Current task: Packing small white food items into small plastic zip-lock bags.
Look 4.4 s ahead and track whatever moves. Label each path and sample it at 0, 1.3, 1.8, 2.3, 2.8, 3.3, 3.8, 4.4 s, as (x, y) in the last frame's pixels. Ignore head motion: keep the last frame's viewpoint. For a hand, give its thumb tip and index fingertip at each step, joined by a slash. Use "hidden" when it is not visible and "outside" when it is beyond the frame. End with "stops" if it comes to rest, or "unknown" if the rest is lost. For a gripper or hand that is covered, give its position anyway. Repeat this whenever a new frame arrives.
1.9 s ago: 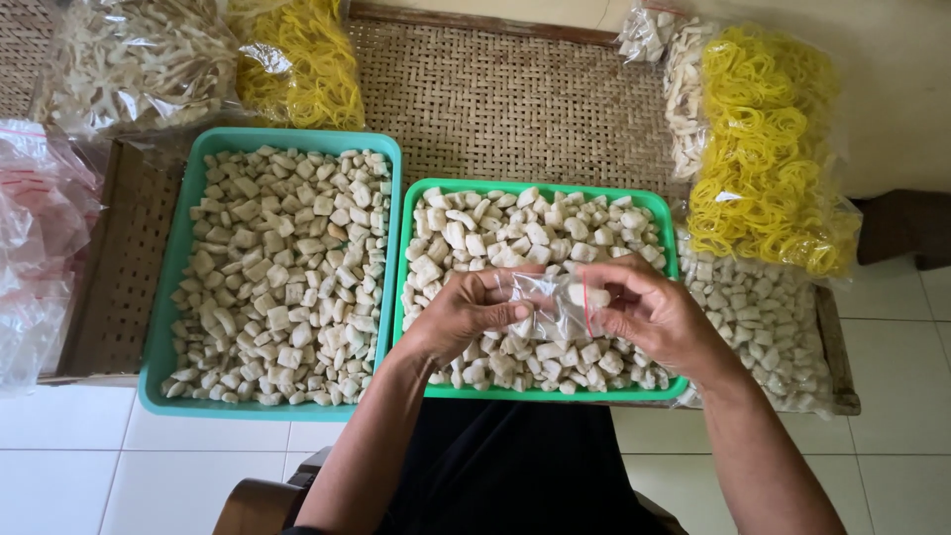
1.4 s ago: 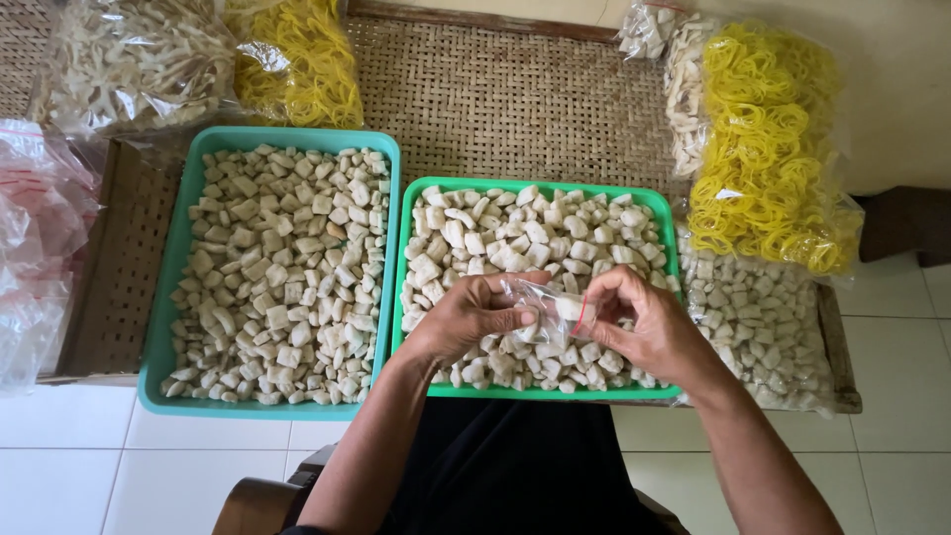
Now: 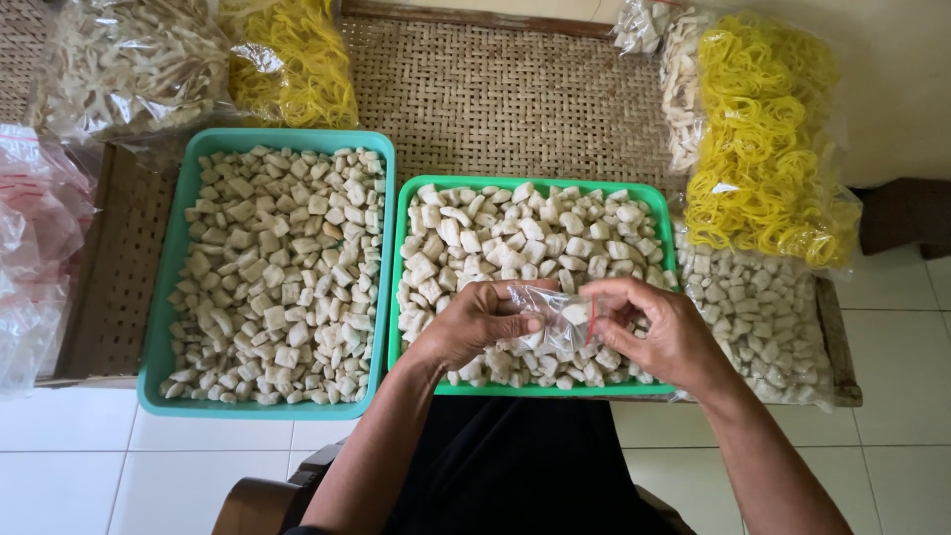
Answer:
small zip-lock bag with white pieces: (553, 318) (576, 331) (580, 332) (579, 333) (580, 341) (575, 338) (538, 322) (443, 203)
small white food piece: (575, 314) (580, 338) (572, 329) (563, 321) (558, 323) (549, 323) (489, 269) (415, 202)
left hand: (544, 329)/(555, 287) (550, 335)/(561, 294) (559, 339)/(569, 297) (564, 341)/(574, 304) (571, 347)/(580, 315) (574, 335)/(576, 323) (527, 306)/(535, 309) (403, 213)/(421, 193)
right hand: (595, 329)/(591, 291) (600, 356)/(588, 292) (592, 359)/(582, 319) (587, 351)/(582, 326) (582, 345)/(579, 322) (579, 340)/(568, 321) (572, 321)/(557, 311) (471, 256)/(473, 241)

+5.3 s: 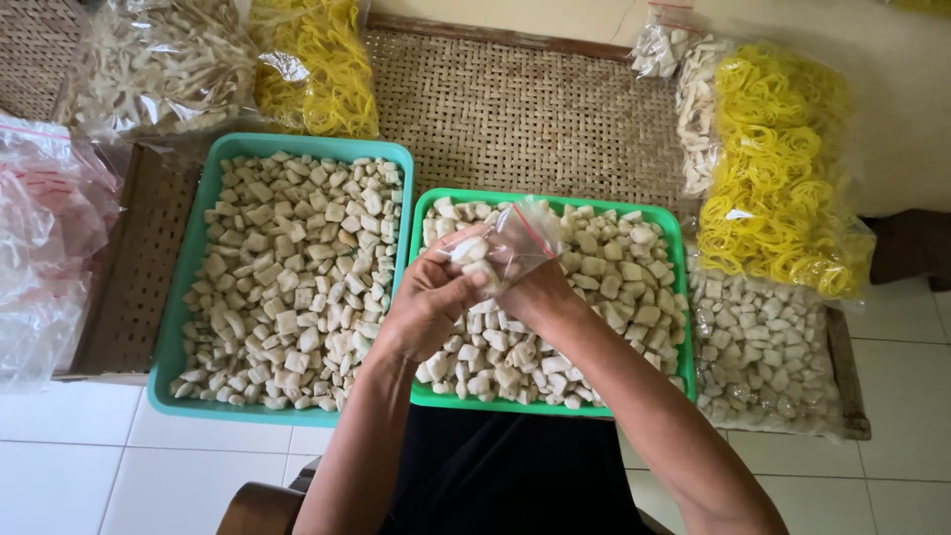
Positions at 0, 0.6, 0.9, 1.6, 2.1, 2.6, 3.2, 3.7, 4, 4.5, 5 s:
small zip-lock bag with white pieces: (508, 248) (522, 273) (519, 279) (540, 283) (545, 282) (548, 283) (552, 286) (531, 251) (486, 243) (488, 241) (497, 246)
small white food piece: (470, 250) (485, 269) (489, 274) (512, 279) (518, 281) (516, 279) (521, 276) (492, 255) (453, 246) (454, 247) (463, 254)
small white food piece: hidden (595, 256) (583, 269) (574, 285) (557, 286) (554, 296) (548, 300) (507, 278) (483, 266) (485, 265) (494, 275)
left hand: (488, 274)/(483, 224) (498, 278)/(508, 248) (499, 285)/(509, 257) (525, 291)/(536, 266) (533, 291)/(542, 268) (531, 288)/(537, 268) (533, 286)/(538, 266) (520, 272)/(511, 237) (473, 253)/(471, 222) (474, 256)/(466, 224) (481, 267)/(475, 235)
right hand: (483, 260)/(476, 261) (617, 262)/(602, 242) (608, 277)/(605, 253) (592, 302)/(577, 258) (593, 297)/(568, 269) (582, 311)/(570, 290) (587, 310)/(570, 298) (616, 289)/(590, 258) (656, 327)/(650, 308) (600, 269)/(588, 255) (581, 283)/(575, 265)

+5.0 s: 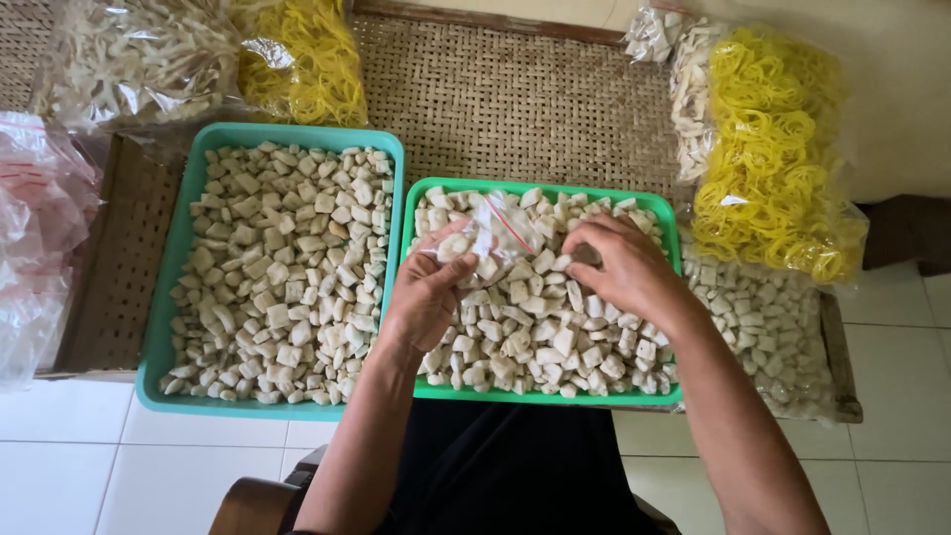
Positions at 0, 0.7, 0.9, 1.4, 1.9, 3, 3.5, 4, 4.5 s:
small zip-lock bag with white pieces: (489, 236) (538, 279) (542, 283) (532, 281) (535, 275) (535, 279) (535, 278) (535, 279) (530, 262)
small white food piece: (455, 245) (505, 273) (508, 277) (505, 271) (502, 270) (506, 268) (508, 267) (508, 266) (487, 251)
small white food piece: (486, 266) (531, 304) (532, 307) (529, 300) (530, 298) (529, 296) (531, 293) (530, 292) (511, 275)
small white food piece: hidden (585, 269) (581, 276) (556, 279) (554, 284) (557, 284) (552, 278) (550, 280) (536, 271)
left hand: (473, 258)/(467, 225) (522, 300)/(524, 257) (527, 301)/(531, 260) (524, 292)/(526, 253) (525, 293)/(522, 251) (528, 276)/(533, 244) (525, 275)/(531, 245) (520, 274)/(527, 248) (497, 251)/(511, 233)
right hand: (575, 273)/(568, 255) (600, 278)/(605, 255) (585, 280)/(585, 263) (572, 296)/(573, 267) (576, 298)/(572, 282) (582, 308)/(583, 286) (578, 300)/(583, 296) (583, 303)/(572, 287) (597, 290)/(579, 258)

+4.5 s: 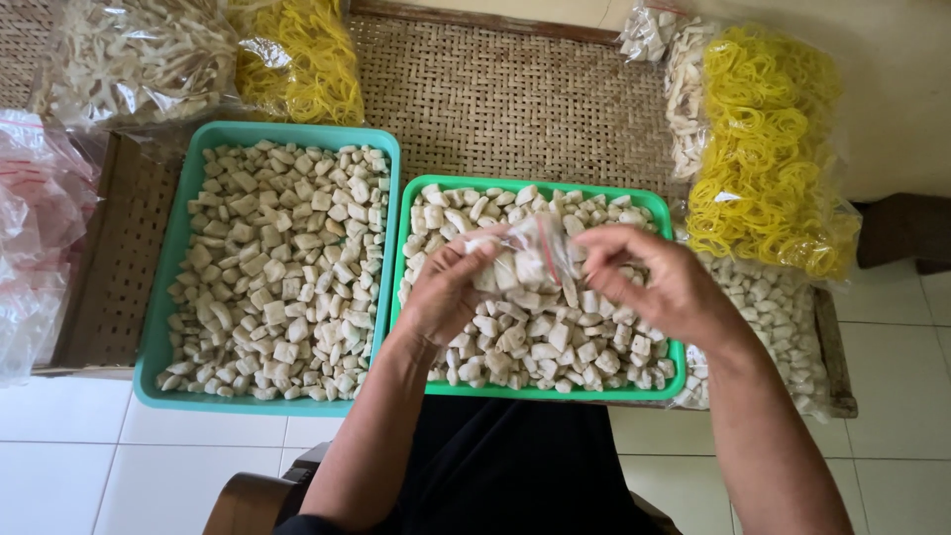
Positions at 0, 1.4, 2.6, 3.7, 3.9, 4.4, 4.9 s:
small zip-lock bag with white pieces: (523, 257) (524, 272) (528, 269) (533, 273) (534, 271) (539, 268) (542, 270)
small white food piece: (481, 247) hidden hidden hidden hidden (510, 264) (514, 268)
small white food piece: (505, 270) (509, 283) (519, 282) (526, 286) (524, 285) hidden hidden
small white food piece: (529, 266) (533, 280) (543, 277) (548, 280) (546, 280) (552, 280) (556, 285)
small white food piece: hidden (580, 255) (554, 249) (555, 249) (555, 250) (552, 248) (555, 257)
left hand: (491, 246)/(505, 229) (493, 251)/(516, 238) (500, 251)/(519, 236) (508, 253)/(525, 239) (503, 253)/(520, 239) (535, 281)/(528, 239) (543, 289)/(534, 242)
right hand: (589, 283)/(571, 253) (591, 266)/(595, 247) (566, 279)/(572, 251) (575, 284)/(576, 250) (576, 284)/(578, 253) (574, 289)/(572, 266) (581, 281)/(576, 259)

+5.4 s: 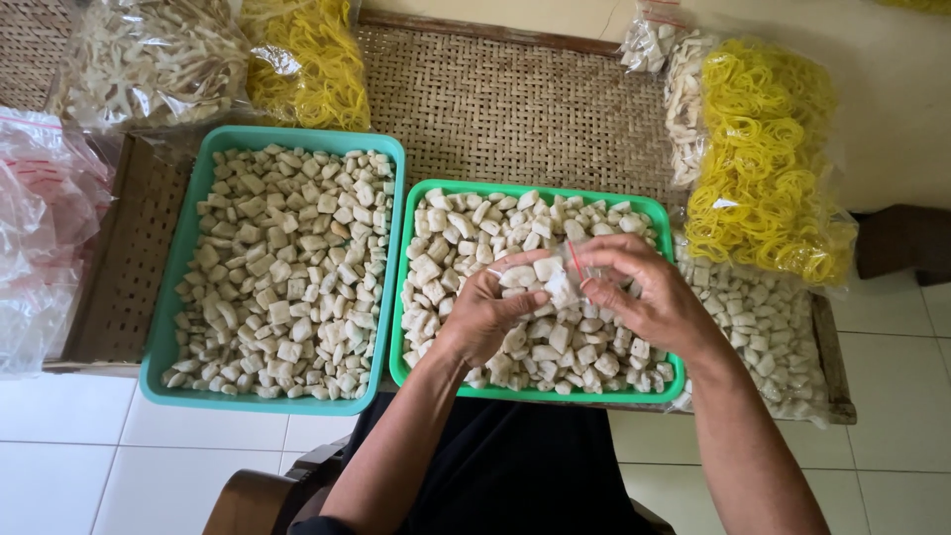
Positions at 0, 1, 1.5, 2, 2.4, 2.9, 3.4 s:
small zip-lock bag with white pieces: (547, 276) (568, 307) (591, 302) (585, 253) (671, 56) (660, 10) (651, 10)
left hand: (549, 299)/(543, 253) (566, 274)/(567, 268) (578, 274)/(576, 268) (551, 249)/(563, 259) (541, 292)/(561, 270) (518, 282)/(526, 273) (496, 259)/(519, 261)
right hand: (582, 285)/(575, 265) (591, 286)/(587, 260) (587, 276)/(585, 265) (599, 252)/(597, 255) (700, 91)/(699, 92) (693, 44)/(686, 43) (684, 42)/(690, 15)

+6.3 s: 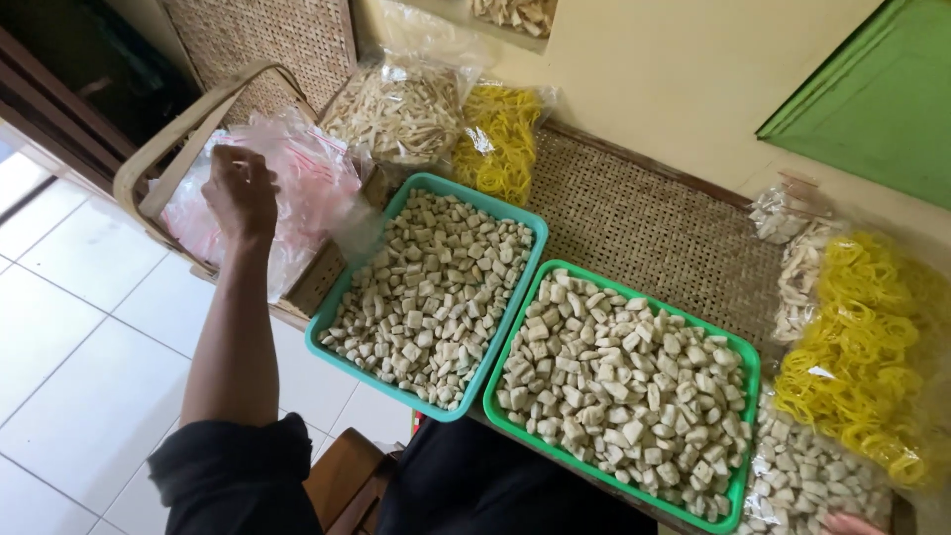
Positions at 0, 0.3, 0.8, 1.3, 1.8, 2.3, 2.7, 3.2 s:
empty small zip-lock bag: hidden (302, 131) (632, 403) (628, 432) (641, 437) (642, 449) (629, 455) (630, 430)
left hand: (252, 154)/(254, 158) (304, 140)/(299, 143) (631, 406)/(619, 403) (632, 439)/(621, 429) (640, 431)/(631, 434) (663, 471)/(663, 424) (629, 443)/(625, 440) (631, 439)/(625, 433)
right hand: (922, 529)/(904, 495) (817, 530)/(804, 498) (669, 448)/(695, 388) (645, 452)/(659, 411) (656, 464)/(648, 440) (666, 470)/(659, 449) (655, 475)/(655, 470) (637, 461)/(636, 437)

